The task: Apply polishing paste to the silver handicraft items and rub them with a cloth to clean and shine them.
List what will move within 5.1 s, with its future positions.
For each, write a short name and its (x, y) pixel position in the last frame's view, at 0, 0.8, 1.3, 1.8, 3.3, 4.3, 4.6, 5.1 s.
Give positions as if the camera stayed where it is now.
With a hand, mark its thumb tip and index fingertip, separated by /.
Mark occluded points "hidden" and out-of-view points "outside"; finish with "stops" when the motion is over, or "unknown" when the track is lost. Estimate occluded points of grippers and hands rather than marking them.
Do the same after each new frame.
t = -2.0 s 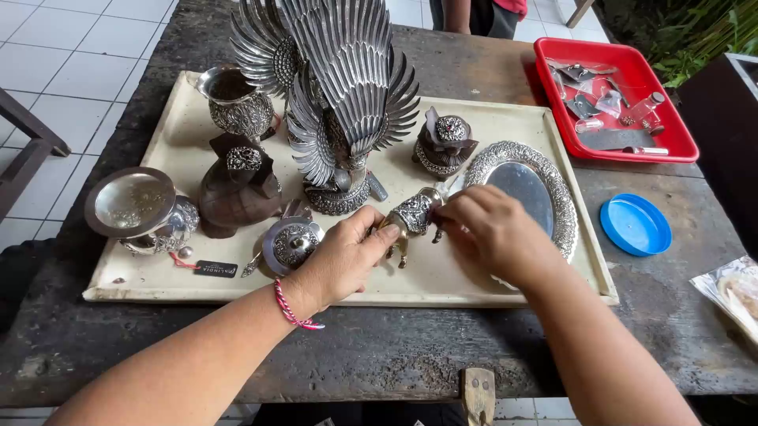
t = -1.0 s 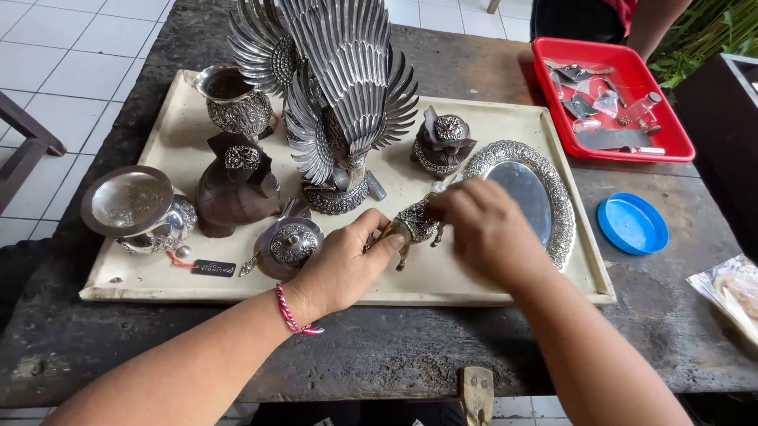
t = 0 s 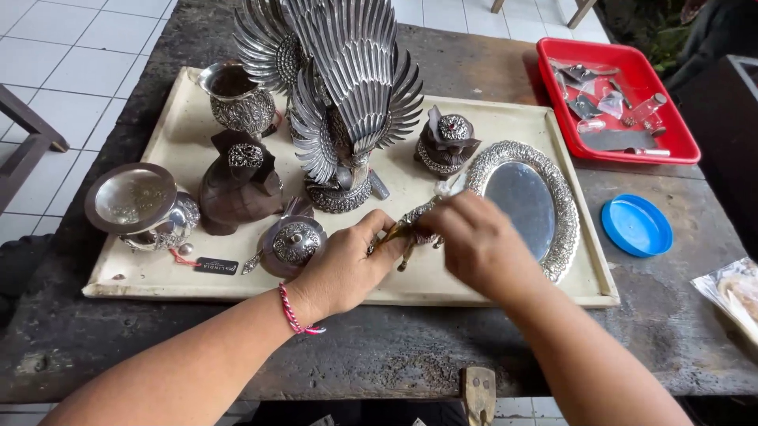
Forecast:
small dark red polishing cloth: hidden (444, 209) (438, 211) (432, 213) (446, 200) (426, 229) (433, 218) (445, 201)
left hand: (406, 237)/(400, 243) (396, 224)/(393, 235) (393, 226)/(389, 235) (399, 227)/(393, 237) (402, 224)/(398, 237) (389, 216)/(391, 233) (391, 219)/(391, 234) (397, 222)/(395, 237)
right hand: (446, 217)/(424, 224) (456, 200)/(447, 205) (419, 237)/(407, 246) (448, 207)/(434, 213) (463, 196)/(451, 195) (433, 218)/(431, 232) (424, 228)/(418, 239) (461, 203)/(451, 196)

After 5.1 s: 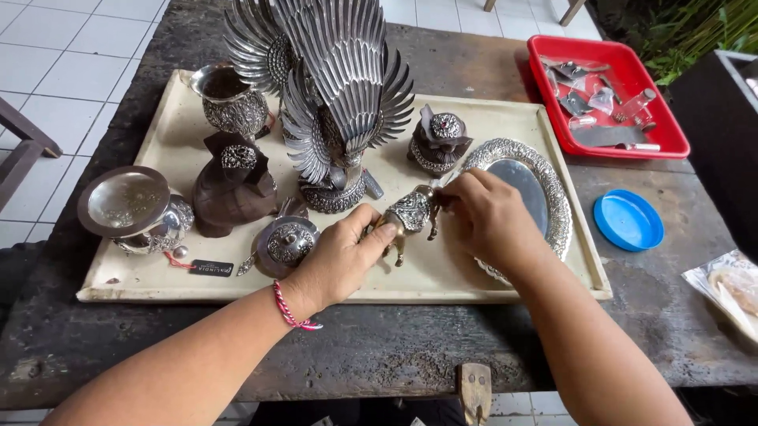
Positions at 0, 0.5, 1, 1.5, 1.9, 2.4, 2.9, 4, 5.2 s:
silver and brass bull figurine: (407, 214) (405, 212) (404, 206) (404, 211) (409, 222) (399, 233) (405, 226) (402, 216) (408, 225)
left hand: (393, 223)/(392, 237) (393, 228)/(389, 236) (383, 219)/(383, 235) (392, 220)/(388, 237) (426, 272)/(394, 242) (396, 265)/(392, 240) (396, 254)/(389, 238) (396, 238)/(384, 232) (396, 254)/(389, 235)
right hand: (457, 202)/(447, 195) (423, 221)/(406, 225) (415, 226)/(403, 232) (444, 197)/(432, 198) (453, 197)/(440, 196) (416, 234)/(399, 244) (443, 210)/(427, 213) (449, 200)/(434, 202) (457, 204)/(441, 203)

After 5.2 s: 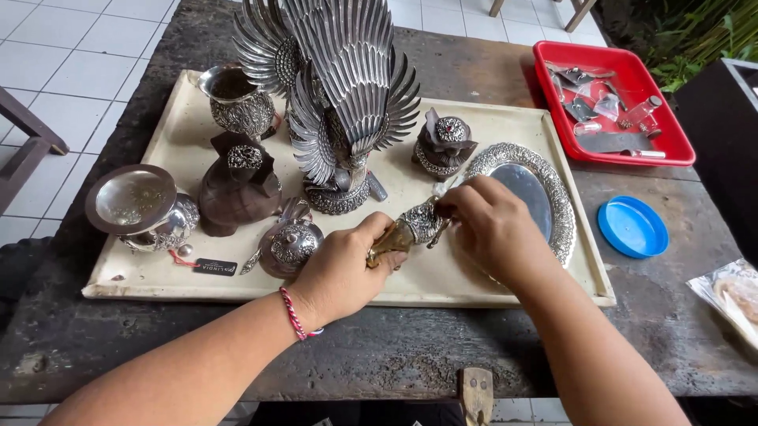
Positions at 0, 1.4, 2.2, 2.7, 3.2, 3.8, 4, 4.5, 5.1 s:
silver and brass bull figurine: (412, 227) (405, 227) (408, 228) (410, 225) (405, 224) (409, 223) (402, 219) (407, 223) (404, 212)
right hand: (461, 207)/(445, 206) (441, 223)/(428, 232) (444, 214)/(437, 215) (452, 206)/(440, 210) (434, 223)/(415, 229) (449, 204)/(436, 207) (423, 230)/(410, 237) (450, 208)/(435, 210) (416, 232)/(403, 241)

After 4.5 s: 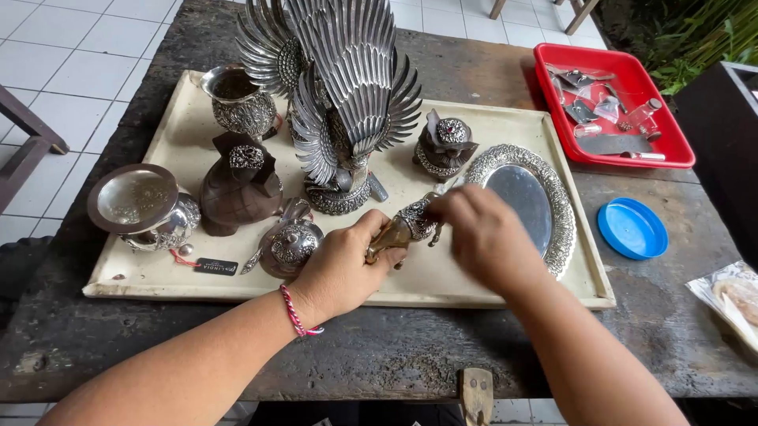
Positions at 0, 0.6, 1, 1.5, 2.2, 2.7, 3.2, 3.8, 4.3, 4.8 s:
silver and brass bull figurine: (407, 225) (404, 214) (404, 222) (406, 231) (422, 248) (422, 242) (422, 244) (415, 210) (402, 192) (458, 194)
oval silver dish with ornate rim: (518, 212) (518, 212) (518, 212) (518, 212) (518, 212) (518, 212) (518, 212) (518, 212) (514, 204) (574, 155)
small dark red polishing cloth: hidden hidden hidden hidden (451, 220) (451, 211) (448, 225) (504, 201) (476, 222) (620, 152)
left hand: (401, 251)/(394, 233) (397, 245)/(388, 236) (400, 249)/(394, 237) (403, 254)/(396, 238) (408, 276)/(405, 229) (411, 268)/(416, 235) (392, 268)/(394, 242) (401, 239)/(387, 228) (395, 211)/(381, 216) (458, 214)/(445, 212)
right hand: (451, 210)/(436, 212) (416, 234)/(403, 242) (434, 222)/(417, 229) (435, 216)/(425, 221) (453, 214)/(450, 214) (449, 206)/(451, 203) (442, 226)/(443, 223) (511, 201)/(504, 202) (476, 246)/(476, 210) (641, 159)/(622, 127)

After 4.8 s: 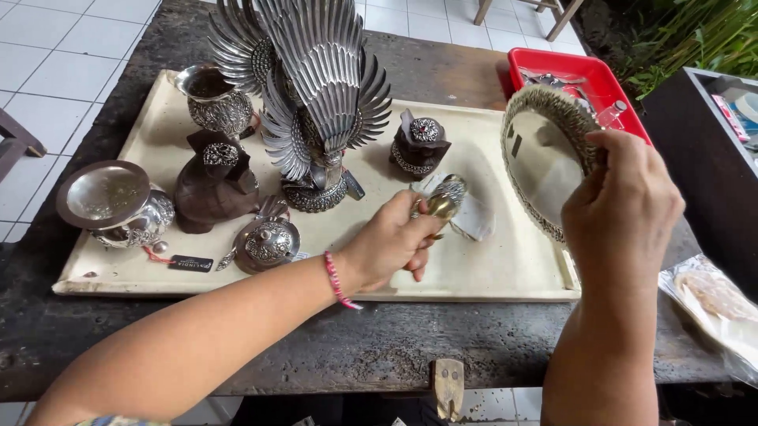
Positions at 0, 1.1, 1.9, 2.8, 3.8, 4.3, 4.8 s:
silver and brass bull figurine: (442, 201) (500, 177) (472, 189) stops
oval silver dish with ornate rim: (552, 163) (584, 113) (416, 257) (361, 255) (418, 292) (415, 294) (416, 307)
small dark red polishing cloth: (596, 160) (639, 174) (524, 280) (416, 253) (396, 230) (378, 257) (405, 249)
left hand: (442, 221)/(430, 219) (506, 206)/(468, 193) (327, 269)/(345, 231) (311, 280)/(321, 244) (398, 337)/(393, 321) (390, 341)/(364, 352) (401, 352)/(365, 328)
right hand: (615, 167)/(597, 136) (656, 166)/(636, 147) (523, 284)/(522, 314) (430, 256)/(414, 249) (392, 231)/(383, 223) (383, 265)/(374, 265) (406, 274)/(397, 255)

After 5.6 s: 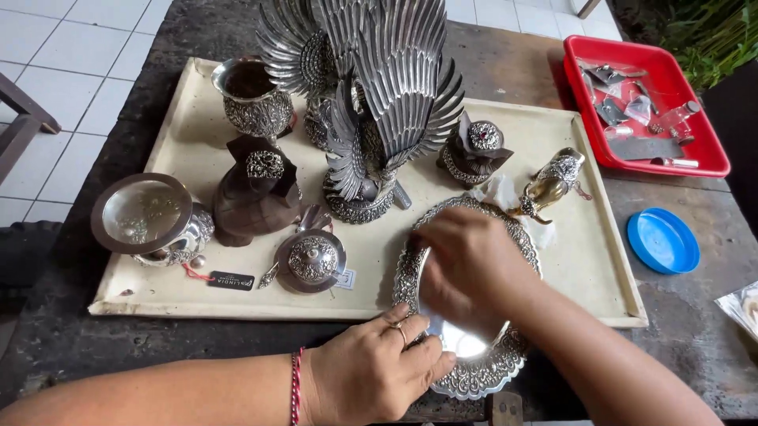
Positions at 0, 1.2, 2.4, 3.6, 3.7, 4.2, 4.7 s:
oval silver dish with ornate rim: (467, 296) (465, 289) (462, 292) (436, 273) (436, 275) (434, 272) (427, 268)
small dark red polishing cloth: (418, 240) (402, 250) (424, 243) (421, 272) (419, 279) (452, 223) (437, 225)
left hand: (438, 370)/(448, 356) (429, 367)/(448, 346) (444, 359)/(437, 353) (414, 372)/(391, 327) (413, 375)/(394, 328) (425, 376)/(381, 303) (391, 292)/(367, 212)
right hand: (439, 250)/(415, 238) (431, 271)/(396, 259) (442, 253)/(426, 244) (444, 288)/(428, 287) (432, 291)/(424, 295) (461, 223)/(468, 235) (450, 229)/(451, 233)

